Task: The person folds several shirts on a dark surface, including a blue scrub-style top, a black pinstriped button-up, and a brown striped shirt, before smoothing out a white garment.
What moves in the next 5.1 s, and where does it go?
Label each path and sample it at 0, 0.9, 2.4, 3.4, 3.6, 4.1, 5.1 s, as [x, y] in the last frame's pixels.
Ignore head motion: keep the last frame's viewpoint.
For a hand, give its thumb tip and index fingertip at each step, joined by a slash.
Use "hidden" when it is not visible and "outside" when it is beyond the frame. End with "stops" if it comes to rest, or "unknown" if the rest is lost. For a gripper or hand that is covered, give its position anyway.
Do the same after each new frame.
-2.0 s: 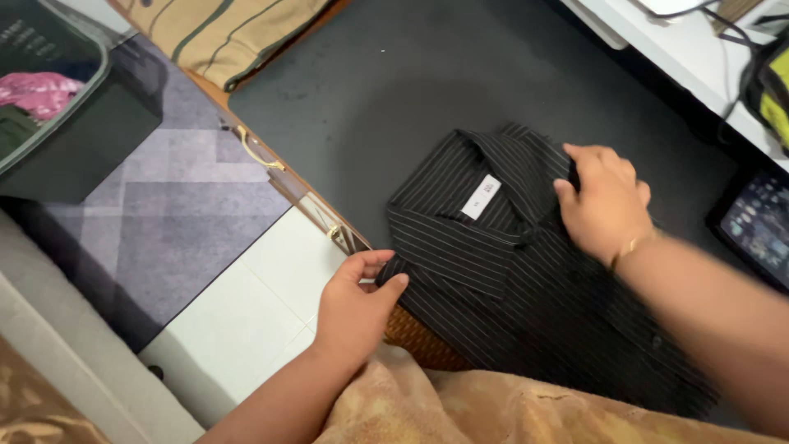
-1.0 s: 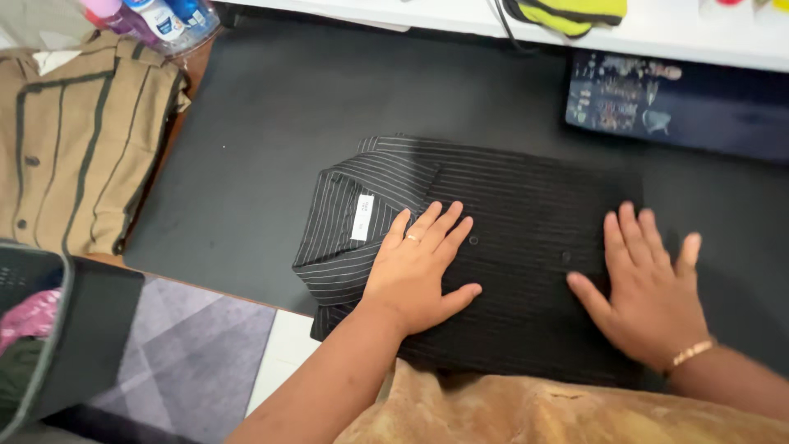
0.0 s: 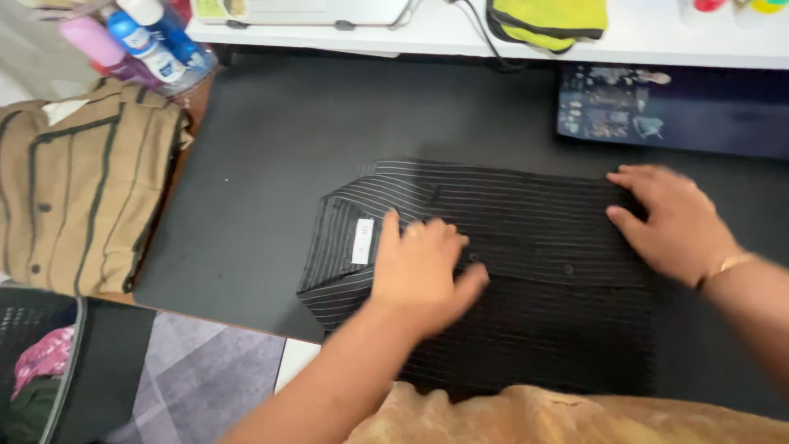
black pinstriped shirt: [487, 274] [496, 276] [491, 270] [485, 272] [482, 275] [487, 269] [496, 244]
left hand: [476, 274]/[460, 233] [407, 170]/[391, 174] [469, 219]/[426, 157] [465, 218]/[422, 155] [462, 216]/[426, 150] [502, 329]/[499, 250] [504, 304]/[499, 224]
right hand: [609, 211]/[613, 175] [620, 173]/[640, 168] [577, 223]/[619, 160] [574, 225]/[599, 165] [569, 214]/[606, 158] [550, 295]/[575, 223] [607, 280]/[634, 218]

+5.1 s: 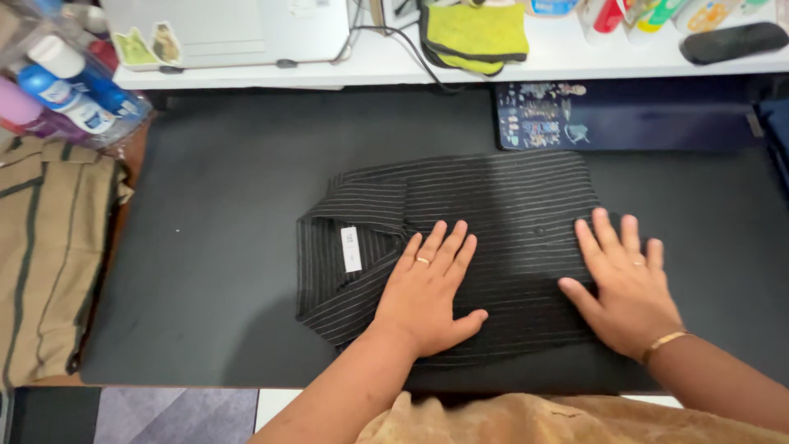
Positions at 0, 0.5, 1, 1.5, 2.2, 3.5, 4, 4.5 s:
black pinstriped shirt: [466, 257] [456, 268] [456, 267] [443, 289] [672, 319] outside [623, 292] [488, 368]
brown striped shirt: [47, 257] [47, 257] [47, 257] [47, 257] [47, 257] [47, 257] [47, 257] [3, 271]
left hand: [480, 313]/[468, 237] [498, 350]/[493, 272] [453, 372]/[465, 315] [364, 396]/[376, 368] [443, 367]/[443, 356] [463, 396]/[469, 387] [103, 379]/[102, 373] outside
right hand: [565, 282]/[583, 224] [474, 302]/[465, 245] [548, 302]/[559, 238] [609, 254]/[640, 211] [760, 318]/[735, 322] [633, 302]/[644, 236] [643, 287]/[662, 235] [537, 287]/[584, 261]

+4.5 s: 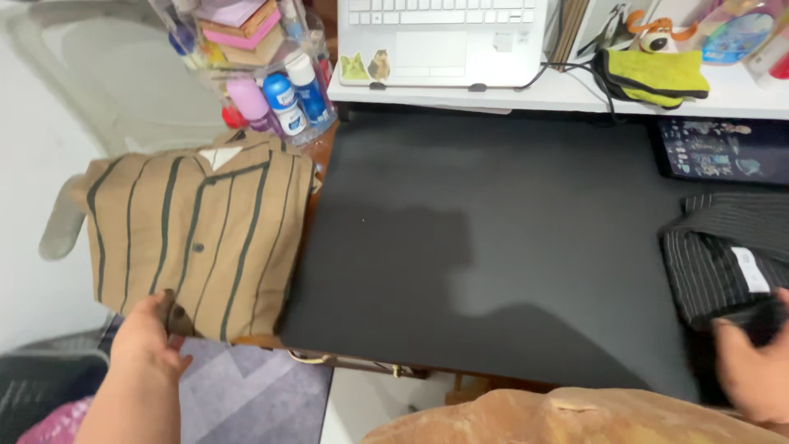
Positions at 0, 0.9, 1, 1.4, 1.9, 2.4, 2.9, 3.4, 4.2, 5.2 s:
brown striped shirt: [197, 241] [460, 243] [516, 287] [570, 284] [540, 279] [478, 252] [476, 259] [479, 260] [466, 262] [465, 258]
left hand: [164, 290]/[169, 295] [541, 299]/[523, 259] [540, 382]/[536, 332] [494, 321]/[520, 357] [412, 290]/[411, 299] [394, 340]/[380, 345] [352, 324]/[353, 338] [475, 315]/[463, 268] [362, 321]/[377, 283] [329, 266]/[344, 261]
right hand: [710, 317]/[768, 295] [610, 167]/[501, 198] [608, 189]/[541, 212] outside/[686, 265] [668, 306]/[650, 288] [639, 232]/[666, 189] [601, 356]/[577, 292] [531, 301]/[527, 250] [577, 305]/[585, 241] [386, 183]/[396, 187]

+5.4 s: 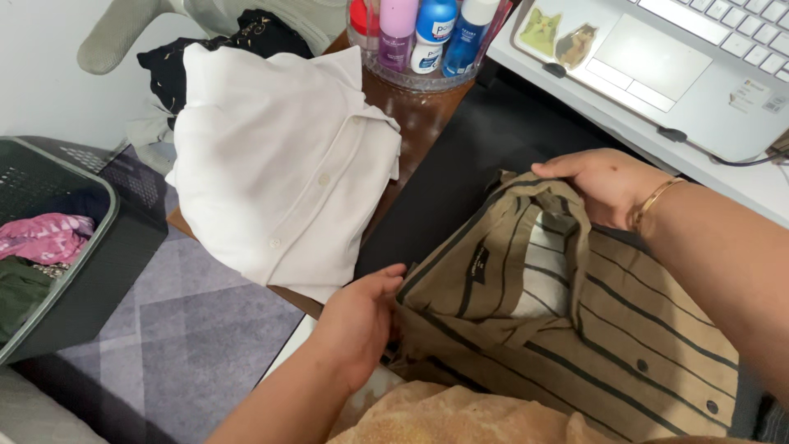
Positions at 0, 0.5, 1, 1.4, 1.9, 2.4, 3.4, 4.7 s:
brown striped shirt: [579, 323] [559, 325] [570, 334] [572, 322] [567, 319] [560, 321] [556, 314] [560, 314]
left hand: [398, 277]/[410, 266] [405, 302]/[398, 280] [409, 317]/[406, 307] [424, 302]/[418, 283] [404, 283]/[403, 278] [389, 287]/[399, 270] [395, 287]/[383, 277] [390, 300]/[396, 292]
right hand: [533, 167]/[522, 183] [509, 230]/[519, 201] [512, 237]/[524, 215] [468, 314]/[465, 307] [453, 332]/[468, 282] [502, 312]/[483, 310] [466, 303]/[477, 301] [466, 319]/[464, 308]

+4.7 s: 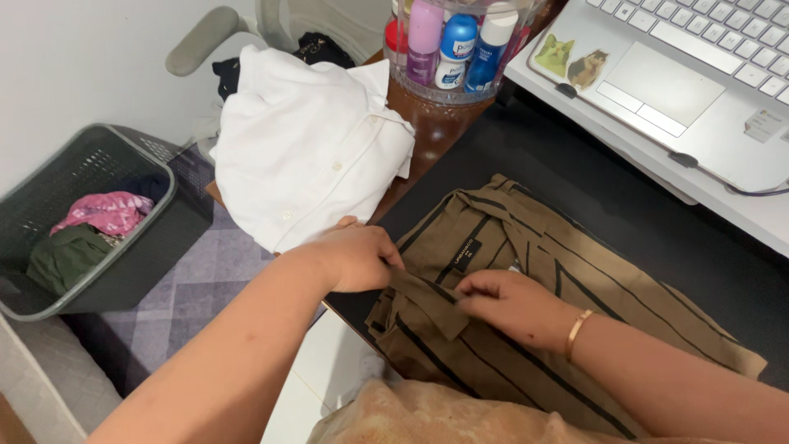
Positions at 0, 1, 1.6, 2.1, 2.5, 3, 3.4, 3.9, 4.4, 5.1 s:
brown striped shirt: [549, 314] [561, 332] [551, 334] [531, 331] [532, 331] [555, 341] [571, 357] [579, 357] [584, 343] [584, 349]
left hand: [391, 280]/[398, 277] [394, 270]/[395, 269] [403, 268]/[399, 272] [374, 273]/[393, 277] [392, 286]/[384, 275] [422, 294]/[404, 272] [451, 307]/[430, 289] [486, 322]/[475, 289] outside outside/[582, 439]
right hand: [459, 310]/[460, 303] [477, 292]/[460, 281] [470, 278]/[466, 282] [455, 294]/[457, 298] [419, 338]/[444, 284] [488, 365]/[542, 323] [539, 409]/[597, 369] outside outside outside

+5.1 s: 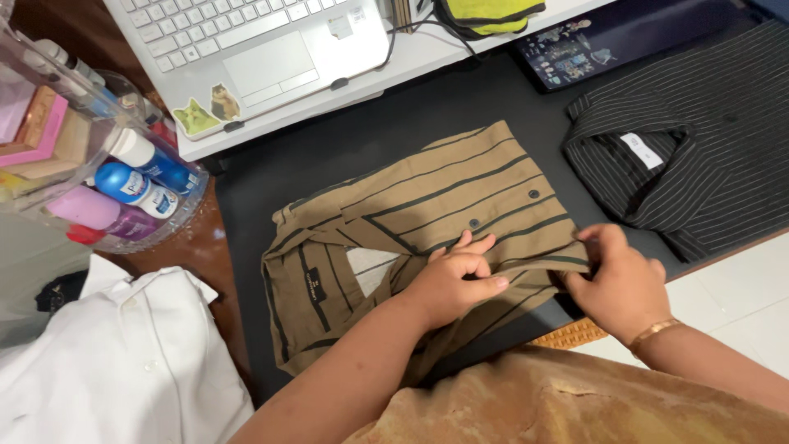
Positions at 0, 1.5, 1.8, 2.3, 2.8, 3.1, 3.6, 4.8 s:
brown striped shirt: [419, 253] [419, 279] [422, 268] [421, 267] [425, 260] [421, 254] [413, 254] [398, 263]
left hand: [501, 287]/[482, 294] [438, 314]/[412, 249] [439, 309]/[415, 243] [435, 309]/[412, 244] [309, 212]/[290, 209] [298, 209]/[294, 214] [281, 203]/[280, 211] [255, 267]/[233, 256]
right hand: [570, 277]/[584, 241] [537, 250]/[541, 197] [489, 282]/[478, 219] [504, 291]/[493, 217] [490, 204]/[476, 168] [475, 166]/[470, 152] [475, 155]/[477, 153] [428, 208]/[409, 169]

